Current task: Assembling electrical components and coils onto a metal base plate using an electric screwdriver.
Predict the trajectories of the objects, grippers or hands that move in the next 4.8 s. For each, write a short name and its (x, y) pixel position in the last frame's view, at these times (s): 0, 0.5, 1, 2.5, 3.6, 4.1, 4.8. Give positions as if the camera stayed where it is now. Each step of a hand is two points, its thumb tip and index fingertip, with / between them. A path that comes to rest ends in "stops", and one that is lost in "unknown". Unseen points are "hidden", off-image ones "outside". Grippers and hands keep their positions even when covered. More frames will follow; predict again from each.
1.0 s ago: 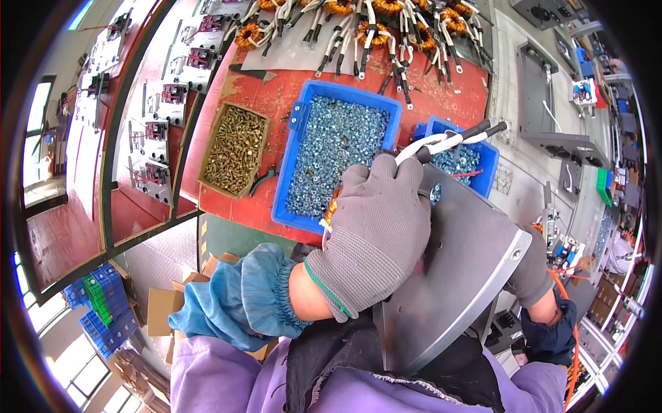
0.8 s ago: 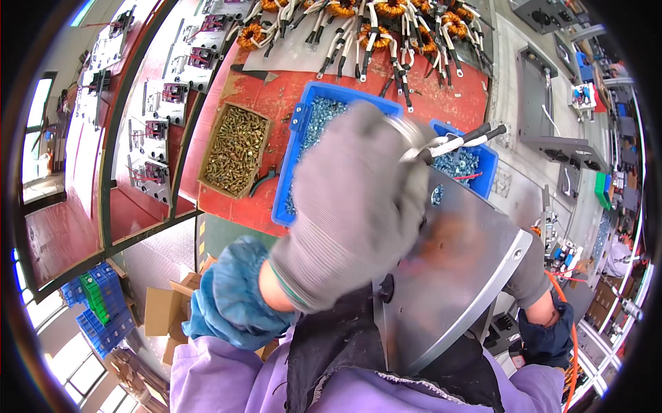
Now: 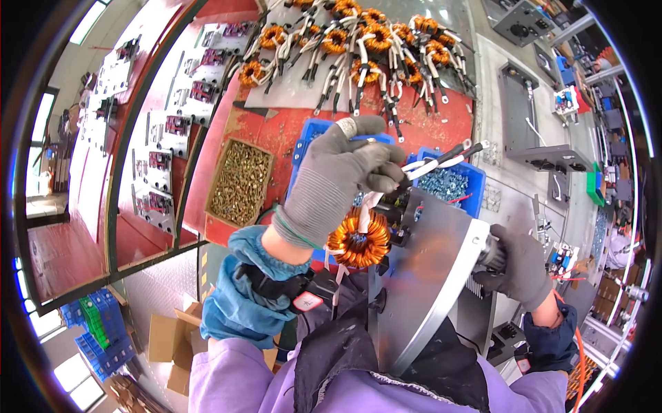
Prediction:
metal base plate with circuit board: (426, 271) (416, 272) (422, 282) (442, 278) (452, 277) (454, 275) (453, 267)
copper toroidal coil with white leads: (358, 236) (374, 243) (378, 247) (376, 240) (386, 248) (376, 243) (383, 238)
electric screwdriver: (490, 254) (505, 219) (511, 225) hidden hidden hidden hidden
left hand: (375, 149)/(386, 135) (460, 164)/(466, 144) (461, 141)/(458, 161) (396, 247)/(380, 208) (405, 253)/(387, 219) (358, 212)/(359, 206) (313, 219)/(324, 220)
right hand: (483, 275)/(494, 227) (495, 261)/(517, 200) (499, 265)/(524, 205) (459, 333)/(455, 292) (449, 334)/(449, 296) (459, 313)/(454, 291) (459, 307)/(454, 289)

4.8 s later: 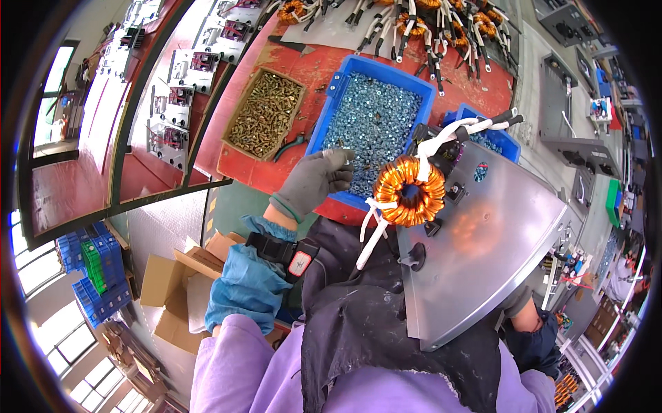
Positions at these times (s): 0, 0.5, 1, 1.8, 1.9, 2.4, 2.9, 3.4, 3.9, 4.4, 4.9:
metal base plate with circuit board: (478, 235) (478, 240) (473, 244) (484, 232) (487, 229) (485, 226) (487, 227) (483, 228) (438, 199) (418, 189) (414, 188)
copper toroidal coil with white leads: (410, 191) (409, 192) (400, 194) (415, 180) (416, 177) (412, 177) (414, 177) (415, 176) (420, 161) hidden hidden
electric screwdriver: hidden hidden hidden hidden hidden hidden hidden hidden (494, 236) (484, 220) (492, 216)
left hand: (341, 153)/(352, 157) (403, 246)/(405, 230) (412, 232)/(419, 227) (427, 219)/(433, 203) (429, 217)/(434, 200) (421, 222)/(426, 200) (425, 222)/(433, 190) (429, 218)/(431, 189) (425, 208)/(445, 164) (413, 199)/(424, 152) (405, 197)/(418, 152)
right hand: (477, 282)/(475, 260) (479, 276)/(477, 255) (475, 275)/(475, 249) (474, 288)/(476, 259) (472, 288)/(473, 260) (473, 282)/(479, 250) (493, 267)/(496, 244) (492, 260)/(501, 236) (497, 267)/(511, 221) (486, 254)/(499, 204) (493, 247)/(507, 204)

